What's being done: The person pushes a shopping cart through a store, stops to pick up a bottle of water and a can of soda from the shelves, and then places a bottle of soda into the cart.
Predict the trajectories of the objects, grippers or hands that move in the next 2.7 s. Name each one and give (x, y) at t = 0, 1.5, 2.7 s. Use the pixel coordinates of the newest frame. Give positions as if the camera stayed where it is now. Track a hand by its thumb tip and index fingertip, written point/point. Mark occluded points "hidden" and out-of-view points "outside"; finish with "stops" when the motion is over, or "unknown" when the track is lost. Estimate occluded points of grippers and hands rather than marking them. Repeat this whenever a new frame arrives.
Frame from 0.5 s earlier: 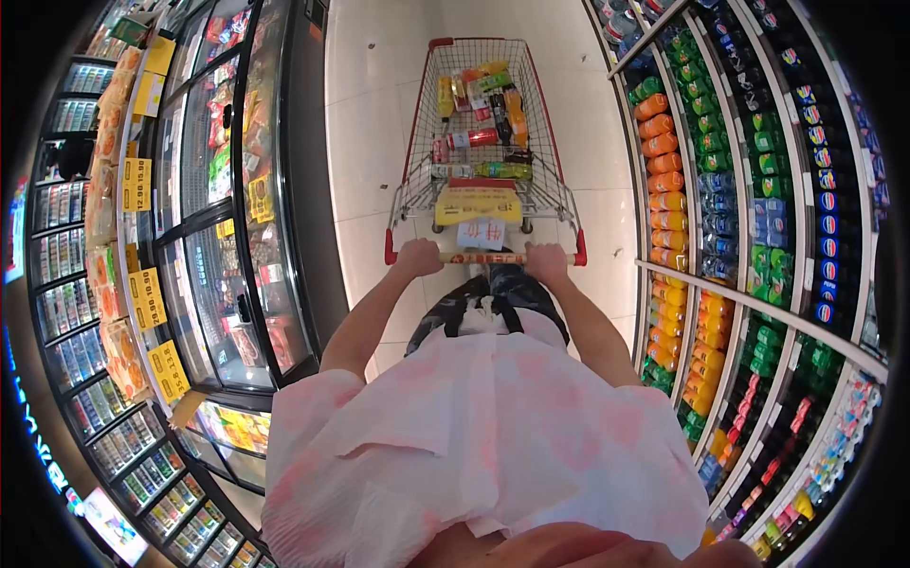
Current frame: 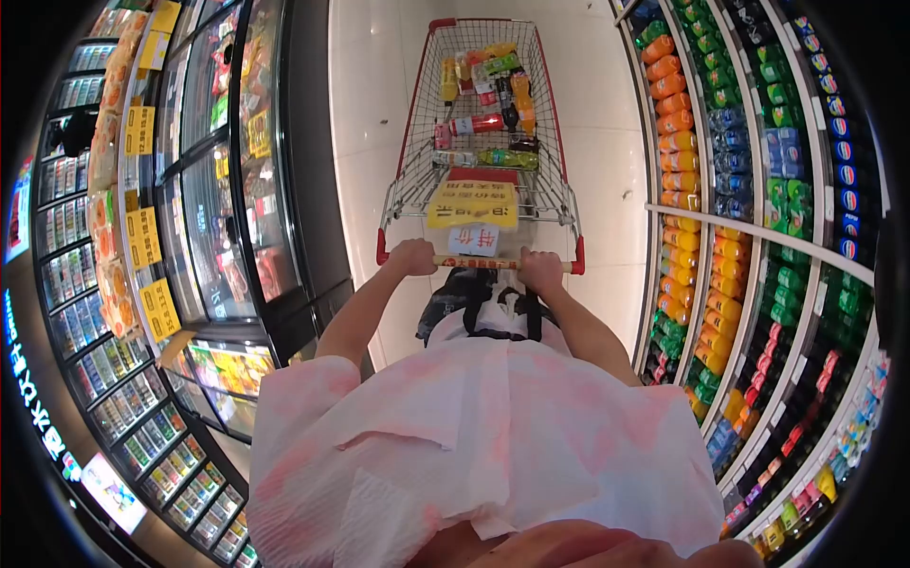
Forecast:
red-trimmed wire shopping cart: (481, 142) (530, 398) (522, 403)
orange soda bottle: (523, 102) (523, 102) (553, 347)
left hand: (431, 266)/(424, 261) (485, 457)/(478, 450) (503, 501)/(501, 497)
right hand: (523, 265)/(527, 259) (546, 462)/(549, 459) (547, 355)/(559, 351)

